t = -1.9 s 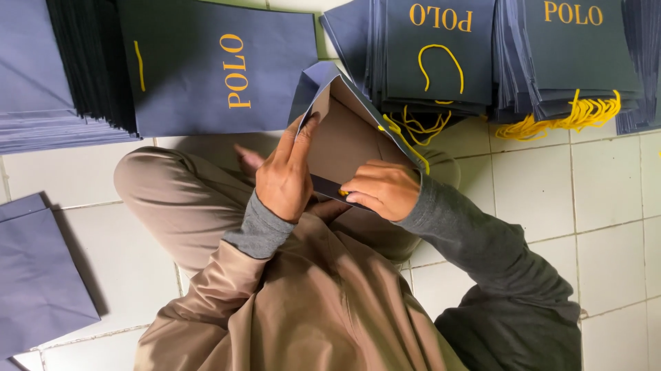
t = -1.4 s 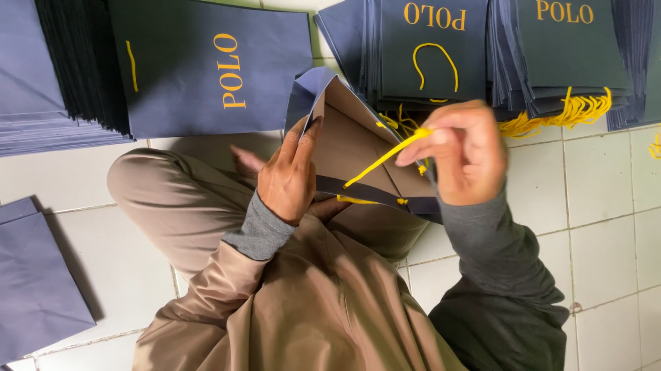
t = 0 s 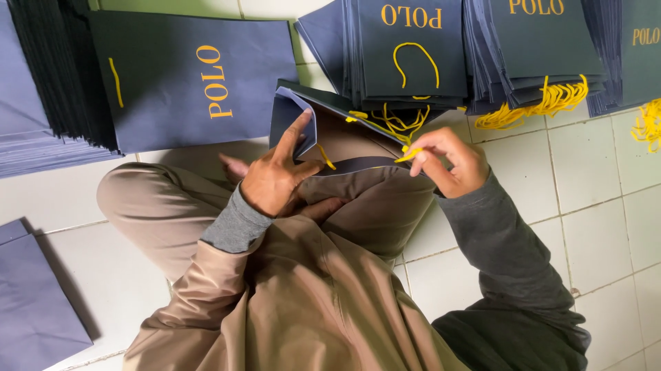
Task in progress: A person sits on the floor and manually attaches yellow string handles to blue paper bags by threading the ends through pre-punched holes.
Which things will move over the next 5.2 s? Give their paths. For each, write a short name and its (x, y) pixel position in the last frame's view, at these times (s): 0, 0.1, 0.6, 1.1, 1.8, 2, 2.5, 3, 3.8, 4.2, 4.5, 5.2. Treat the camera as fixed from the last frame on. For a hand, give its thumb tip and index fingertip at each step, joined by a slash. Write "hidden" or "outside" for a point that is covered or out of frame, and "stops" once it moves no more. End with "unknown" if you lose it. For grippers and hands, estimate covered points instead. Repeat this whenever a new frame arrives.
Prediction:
blue POLO paper bag with yellow handles: (349, 134) (348, 135) (332, 134) (345, 128) (335, 112) (340, 104) (233, 91) (204, 87) (189, 90) stops
blue POLO paper bag with yellow handles: (411, 33) (411, 33) (411, 33) (411, 33) (411, 33) (411, 33) (411, 33) (411, 33) (411, 33) (412, 16) (426, 22) (303, 144)
left hand: (318, 170)/(319, 168) (319, 168)/(321, 168) (318, 154)/(322, 156) (318, 144)/(323, 148) (316, 130)/(321, 133) (282, 114)/(283, 109) (73, 47)/(38, 10) (136, 132)/(101, 115) (157, 121)/(117, 103) (352, 117)/(355, 96) (364, 105)/(361, 85) (254, 169)/(285, 138)
right hand: (416, 156)/(411, 152) (408, 152)/(409, 148) (351, 119)/(355, 114) (401, 133)/(399, 134) (375, 135)/(372, 126) (445, 100)/(430, 58) (323, 95)/(320, 75) (279, 101)/(301, 84) (310, 95)/(317, 76) (401, 115)/(405, 92) (414, 96)/(412, 88) (370, 103)/(363, 96)

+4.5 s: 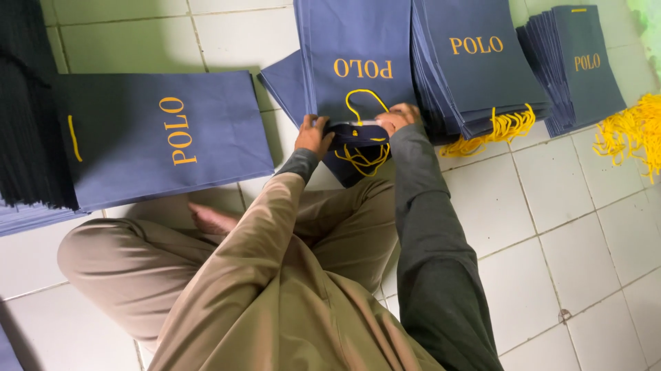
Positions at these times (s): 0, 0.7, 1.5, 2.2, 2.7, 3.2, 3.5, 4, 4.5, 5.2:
blue POLO paper bag with yellow handles: (364, 64) (215, 209) (204, 209) (247, 187) (230, 191) (202, 201) (194, 202) (213, 195) (222, 206) (170, 247)
left hand: (333, 136)/(327, 118) (204, 223)/(227, 192) (234, 215)/(223, 188) (232, 213)/(216, 186) (237, 216)/(222, 185) (233, 214)/(220, 187) (236, 211)/(223, 184) (231, 211)/(217, 181) (230, 210)/(215, 176) (158, 228)/(155, 181)
right hand: (378, 123)/(376, 116) (309, 148)/(298, 143) (268, 203)/(258, 203) (338, 206)/(337, 202) (344, 177)/(341, 171) (268, 188)/(259, 185) (253, 195)/(254, 201) (318, 186)/(305, 184) (333, 205)/(331, 206) (377, 121)/(362, 95)

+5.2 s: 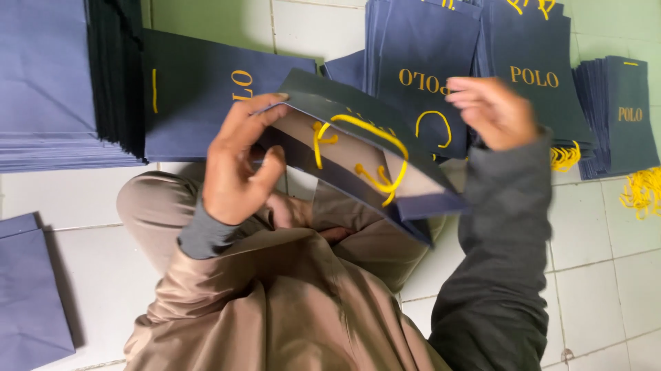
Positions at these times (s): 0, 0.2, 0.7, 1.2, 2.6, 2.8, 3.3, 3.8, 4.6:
blue POLO paper bag with yellow handles: (351, 149) (334, 173) (281, 169) (251, 90) (243, 110) (238, 112) (231, 109) (213, 101) (213, 101)
blue POLO paper bag with yellow handles: (429, 70) (429, 70) (429, 70) (429, 70) (429, 70) (429, 70) (429, 70) (429, 70) (414, 105)
left hand: (273, 156)/(287, 112) (229, 142)/(263, 107) (174, 86)/(202, 70) (174, 105)/(142, 89) (176, 113)/(151, 96) (172, 117)/(146, 98) (162, 111)/(126, 94) (358, 151)/(361, 124) (370, 140)/(347, 83)
right hand: (462, 115)/(454, 88) (382, 125)/(371, 113) (318, 158)/(305, 140) (338, 119)/(353, 103) (317, 129)/(329, 119) (311, 129)/(325, 118) (306, 132)/(323, 117) (418, 161)/(426, 149) (469, 113)/(460, 107)

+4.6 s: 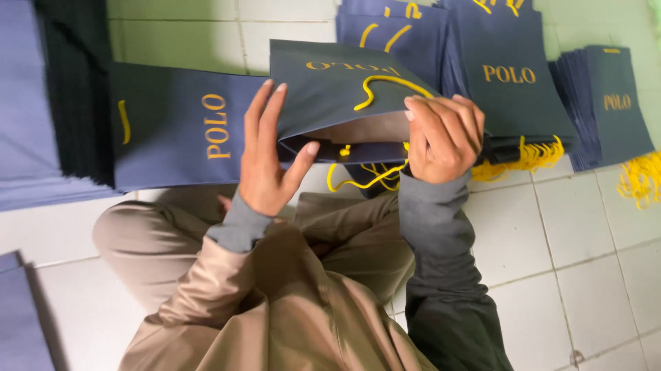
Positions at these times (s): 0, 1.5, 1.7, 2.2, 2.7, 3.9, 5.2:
blue POLO paper bag with yellow handles: (356, 103) (239, 146) (246, 147) (254, 157) (270, 150) (269, 152) (281, 160)
left hand: (317, 142)/(283, 88) (209, 181)/(210, 149) (218, 184)/(209, 148) (226, 172)/(199, 138) (260, 180)/(200, 138) (274, 193)/(224, 141) (275, 187)/(233, 139)
right hand: (408, 106)/(398, 101) (261, 180)/(275, 177) (288, 160)/(300, 165) (311, 187)/(309, 178) (313, 191)/(324, 188) (275, 178)/(273, 177) (312, 167)/(314, 162)

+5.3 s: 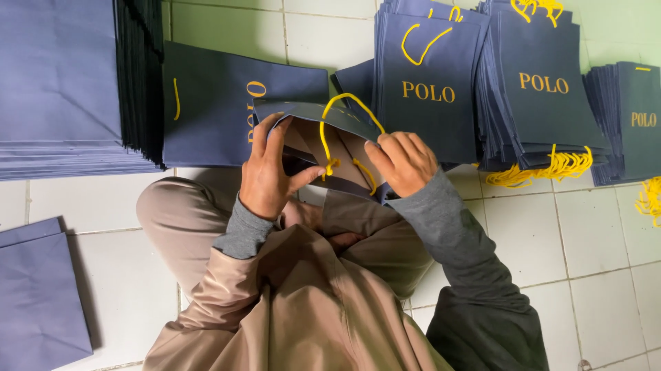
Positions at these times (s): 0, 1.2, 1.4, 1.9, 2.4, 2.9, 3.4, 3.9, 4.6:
blue POLO paper bag with yellow handles: (333, 144) (306, 149) (299, 151) (283, 123) (242, 93) (248, 107) stops
blue POLO paper bag with yellow handles: (429, 89) (429, 89) (429, 89) (429, 89) (429, 89) (429, 89) (429, 89) (429, 89) (405, 113)
left hand: (325, 171)/(289, 122) (328, 165)/(289, 118) (327, 166)/(290, 116) (251, 153)/(220, 115) (161, 43)/(125, 6) (191, 117)/(160, 95) (181, 114)/(149, 95) (358, 160)/(355, 132) (351, 149)/(346, 128)
right hand: (371, 146)/(367, 146) (325, 140)/(318, 141) (329, 138)/(321, 143) (371, 105)/(361, 95) (337, 124)/(333, 113) (317, 148)/(335, 136) (311, 156)/(332, 136) (423, 172)/(424, 141) (425, 155)/(439, 149)

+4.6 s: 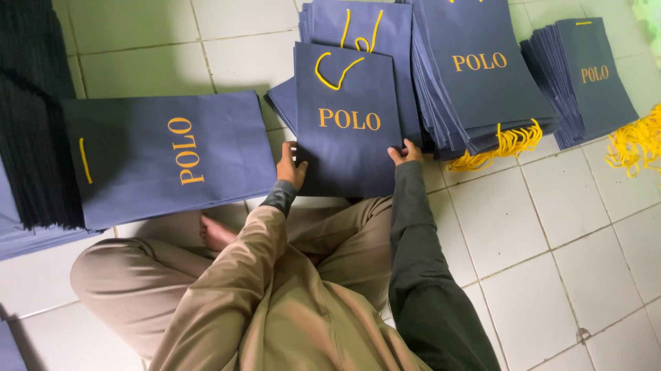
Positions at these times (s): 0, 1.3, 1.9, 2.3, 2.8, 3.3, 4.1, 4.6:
blue POLO paper bag with yellow handles: (348, 118) (289, 228) (293, 222) (287, 221) (272, 248) (280, 257) (277, 245) (264, 247)
left hand: (305, 163)/(295, 143) (233, 213)/(254, 203) (257, 214)/(272, 202) (245, 243)/(243, 194) (229, 284)/(231, 235) (246, 289)/(246, 234) (234, 271)/(222, 210) (237, 274)/(223, 210)
right hand: (387, 149)/(401, 140) (396, 199)/(444, 166) (320, 205)/(322, 208) (308, 232)/(313, 227) (323, 245)/(318, 251) (314, 263)/(298, 257) (352, 233)/(351, 236) (308, 231)/(299, 225)

